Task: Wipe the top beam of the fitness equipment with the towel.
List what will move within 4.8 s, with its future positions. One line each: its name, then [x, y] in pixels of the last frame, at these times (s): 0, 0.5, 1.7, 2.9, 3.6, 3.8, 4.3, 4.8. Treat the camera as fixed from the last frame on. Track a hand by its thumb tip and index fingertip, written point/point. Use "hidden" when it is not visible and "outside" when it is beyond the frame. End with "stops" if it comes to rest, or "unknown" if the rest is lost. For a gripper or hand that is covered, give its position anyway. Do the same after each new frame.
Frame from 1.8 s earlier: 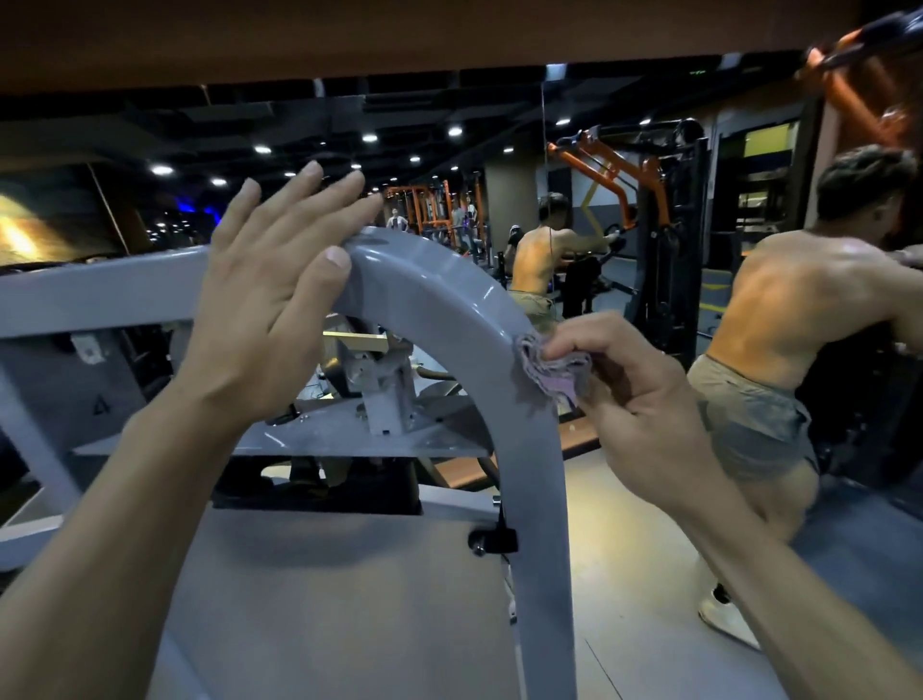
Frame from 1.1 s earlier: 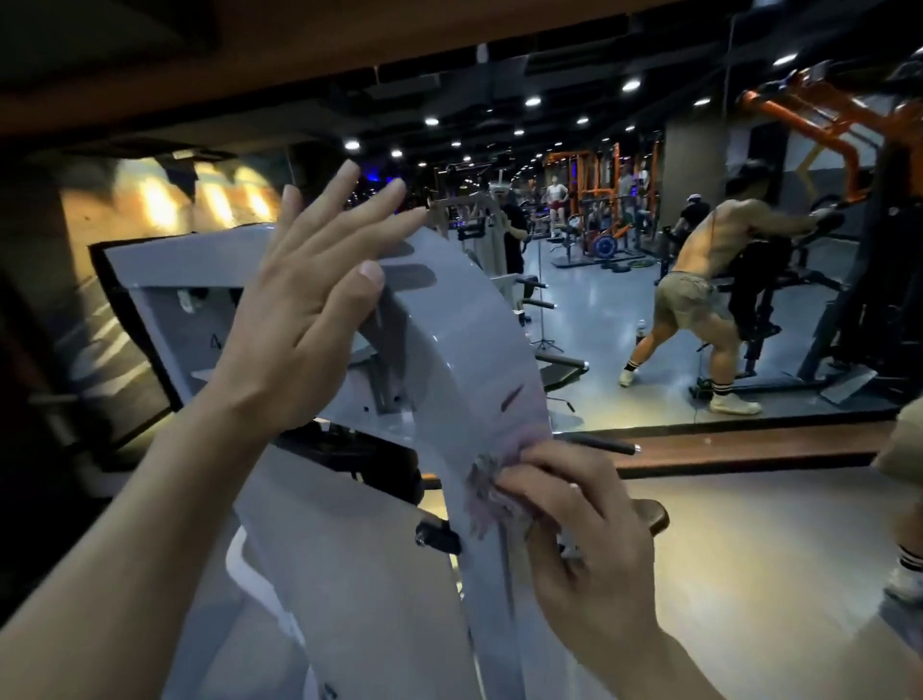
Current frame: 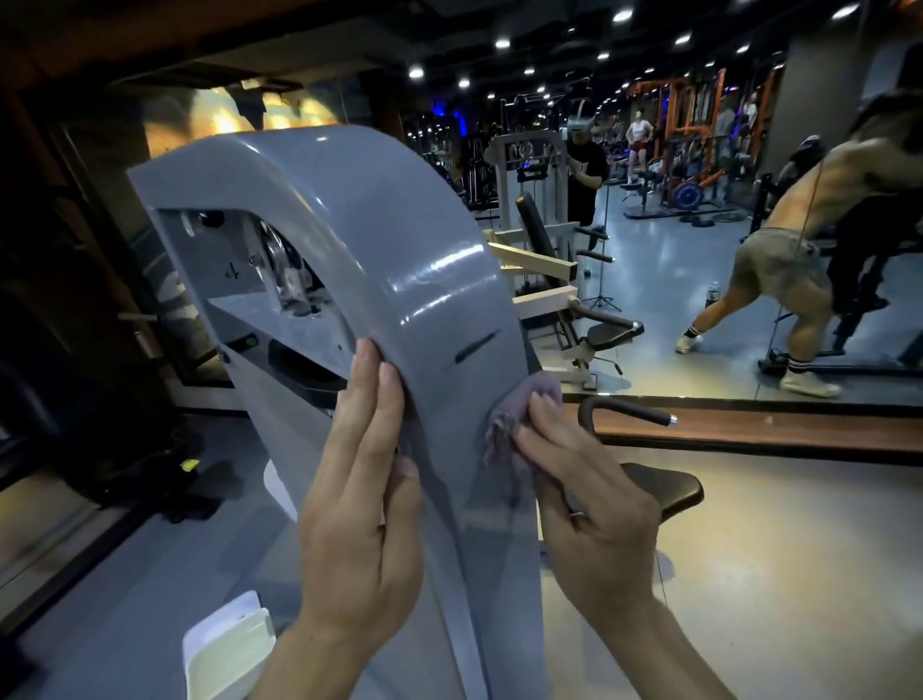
small purple towel: [515, 416] [522, 467] [529, 500] [465, 498] [498, 587] [516, 535] [531, 506] [528, 517]
left hand: [396, 448]/[376, 365] [398, 451]/[378, 365] [417, 559]/[411, 477] [397, 585]/[414, 491] [408, 588]/[413, 488] [420, 583]/[415, 489] [441, 583]/[419, 486] [455, 581]/[417, 489]
right hand: [532, 450]/[527, 415] [544, 484]/[536, 449] [548, 523]/[536, 490] [478, 480]/[494, 483] [503, 554]/[517, 568] [525, 504]/[536, 514] [538, 481]/[548, 481] [543, 495]/[548, 494]

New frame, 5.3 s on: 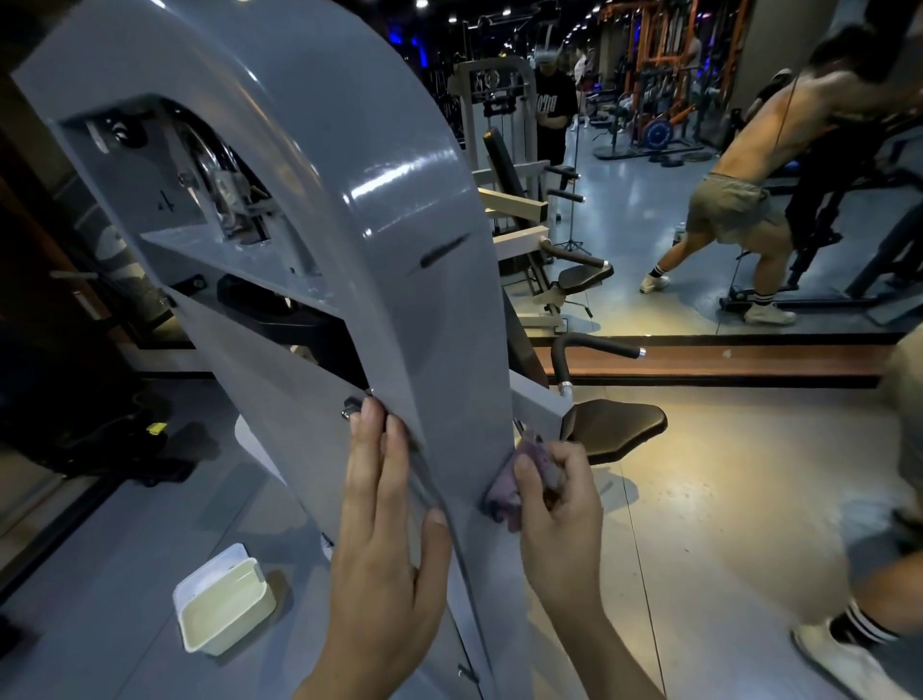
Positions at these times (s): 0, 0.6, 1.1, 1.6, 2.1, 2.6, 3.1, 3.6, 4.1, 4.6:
small purple towel: [516, 481] [522, 518] [504, 508] [491, 535] [495, 577] [494, 619] [506, 636] [530, 609] [528, 625] [551, 667]
left hand: [433, 502]/[388, 414] [407, 511]/[384, 416] [397, 505]/[394, 422] [391, 567]/[412, 487] [432, 633]/[442, 546] [467, 688]/[469, 602] outside/[464, 621] outside/[478, 632] outside/[476, 641] outside/[480, 678]
right hand: [523, 461]/[527, 455] [527, 493]/[527, 494] [512, 489]/[514, 493] [499, 516]/[503, 516] [496, 573]/[501, 568] [496, 619]/[499, 609] [508, 636]/[511, 626] [535, 598]/[534, 591] [535, 623]/[533, 612] [557, 667]/[549, 667]

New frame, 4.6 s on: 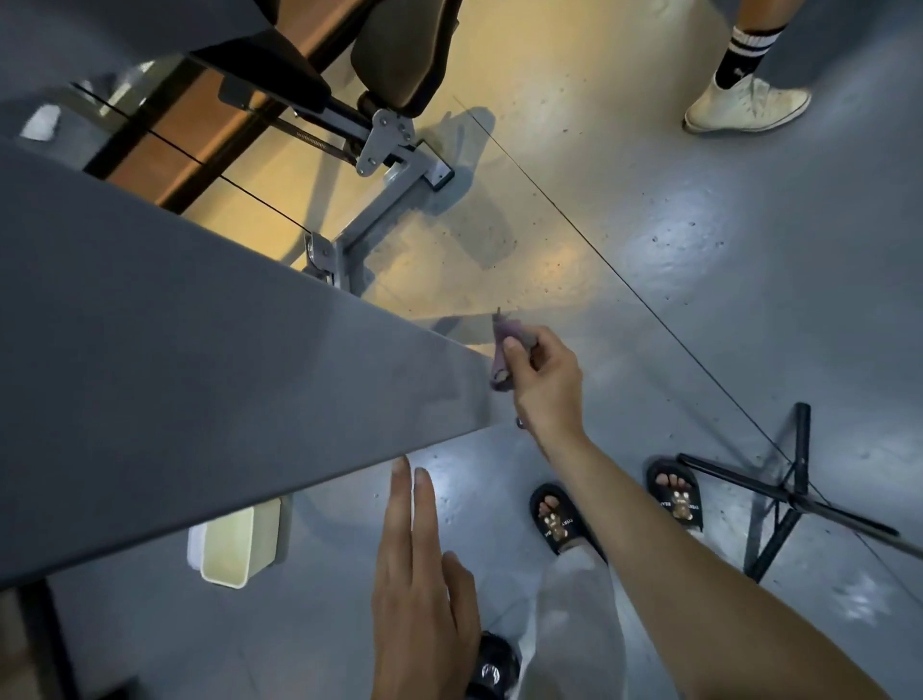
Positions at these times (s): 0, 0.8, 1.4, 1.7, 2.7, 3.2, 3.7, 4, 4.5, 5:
small purple towel: [506, 348] [460, 377] [501, 415] [468, 420] [502, 396] [477, 377] [469, 361] [479, 374] [511, 392] [507, 381]
left hand: [447, 553]/[420, 464] [442, 519]/[429, 446] [449, 504]/[444, 442] [456, 490]/[448, 443] [476, 460]/[482, 431] [476, 463]/[477, 459] [469, 474]/[479, 459] unknown
right hand: [513, 342]/[504, 350] [465, 369]/[460, 360] [500, 405]/[494, 399] [476, 419]/[466, 407] [503, 401]/[500, 394] [481, 373]/[478, 359] [475, 359]/[468, 341] [487, 390]/[481, 363] [518, 402]/[513, 386] [514, 382]/[507, 370]

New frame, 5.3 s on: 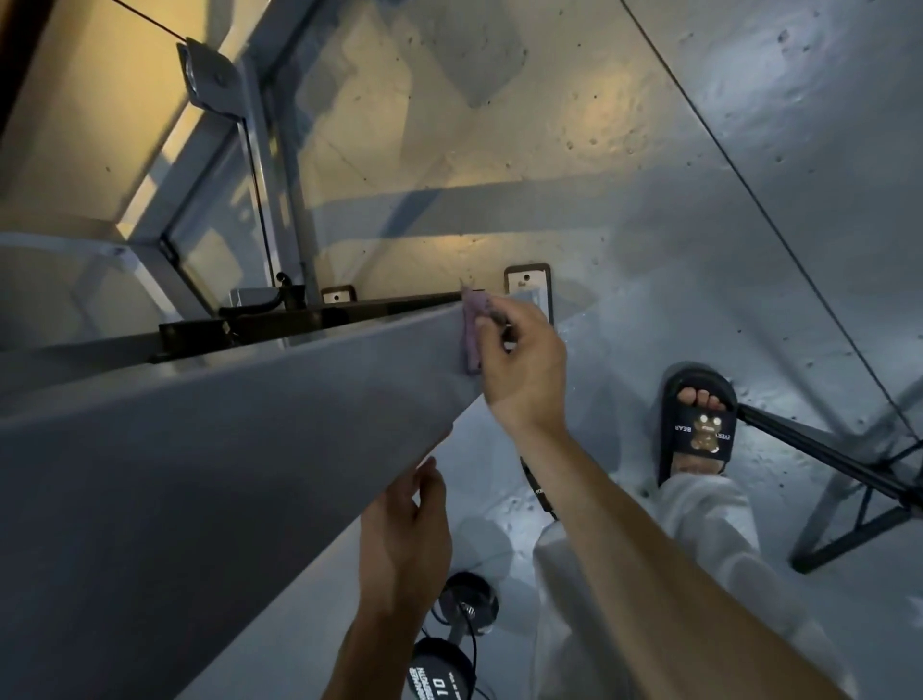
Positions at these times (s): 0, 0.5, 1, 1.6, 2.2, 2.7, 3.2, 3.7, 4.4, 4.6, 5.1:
small purple towel: [476, 325] [495, 339] [519, 346] [525, 317] [506, 323] [351, 316] hidden hidden hidden hidden hidden
left hand: [425, 465]/[444, 429] [446, 444]/[458, 420] [469, 424]/[484, 392] [467, 424]/[476, 406] [465, 442]/[486, 404] [403, 536]/[438, 479] unknown
right hand: [487, 309]/[476, 290] [504, 334]/[498, 317] [523, 341]/[515, 336] [526, 308]/[517, 306] [511, 312]/[497, 315] [362, 302]/[324, 304] unknown

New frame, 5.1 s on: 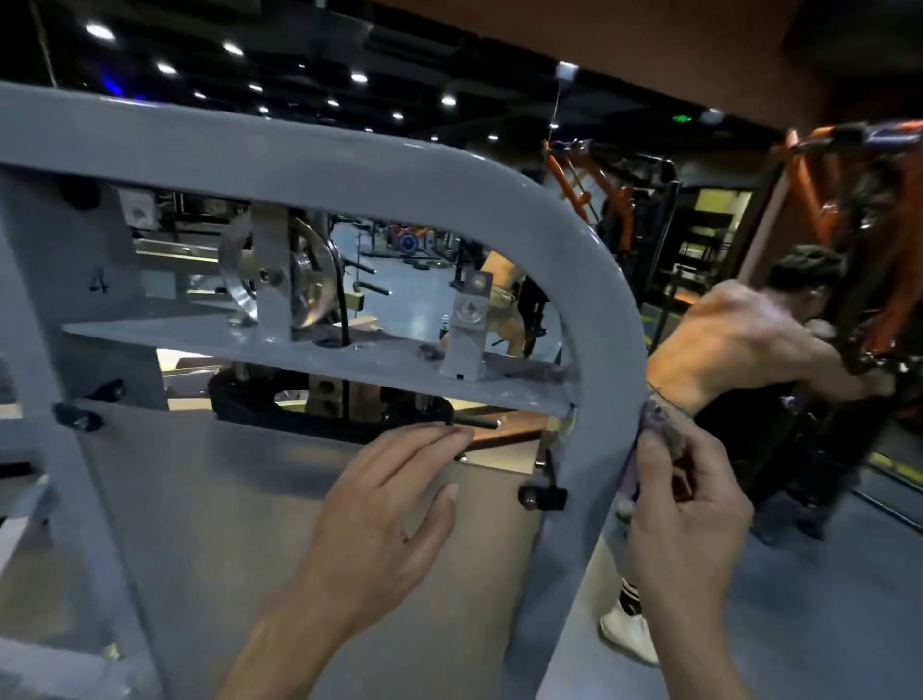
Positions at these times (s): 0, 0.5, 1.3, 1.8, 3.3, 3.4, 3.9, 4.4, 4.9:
small purple towel: [649, 440] [667, 417] [486, 376] [508, 383] hidden hidden hidden [493, 388] [420, 396]
left hand: [451, 482]/[465, 434] [453, 477]/[473, 428] [401, 473]/[437, 448] [409, 476]/[443, 452] [415, 473]/[442, 456] [414, 474]/[443, 457] [414, 479]/[443, 457] [412, 477]/[441, 458] [406, 482]/[425, 467]
right hand: [656, 430]/[658, 410] [688, 417]/[684, 387] [508, 395]/[485, 369] [531, 389]/[512, 368] [515, 378]/[509, 386] [509, 372]/[505, 376] [513, 370]/[511, 380] [496, 429]/[493, 383] [448, 431]/[437, 378]

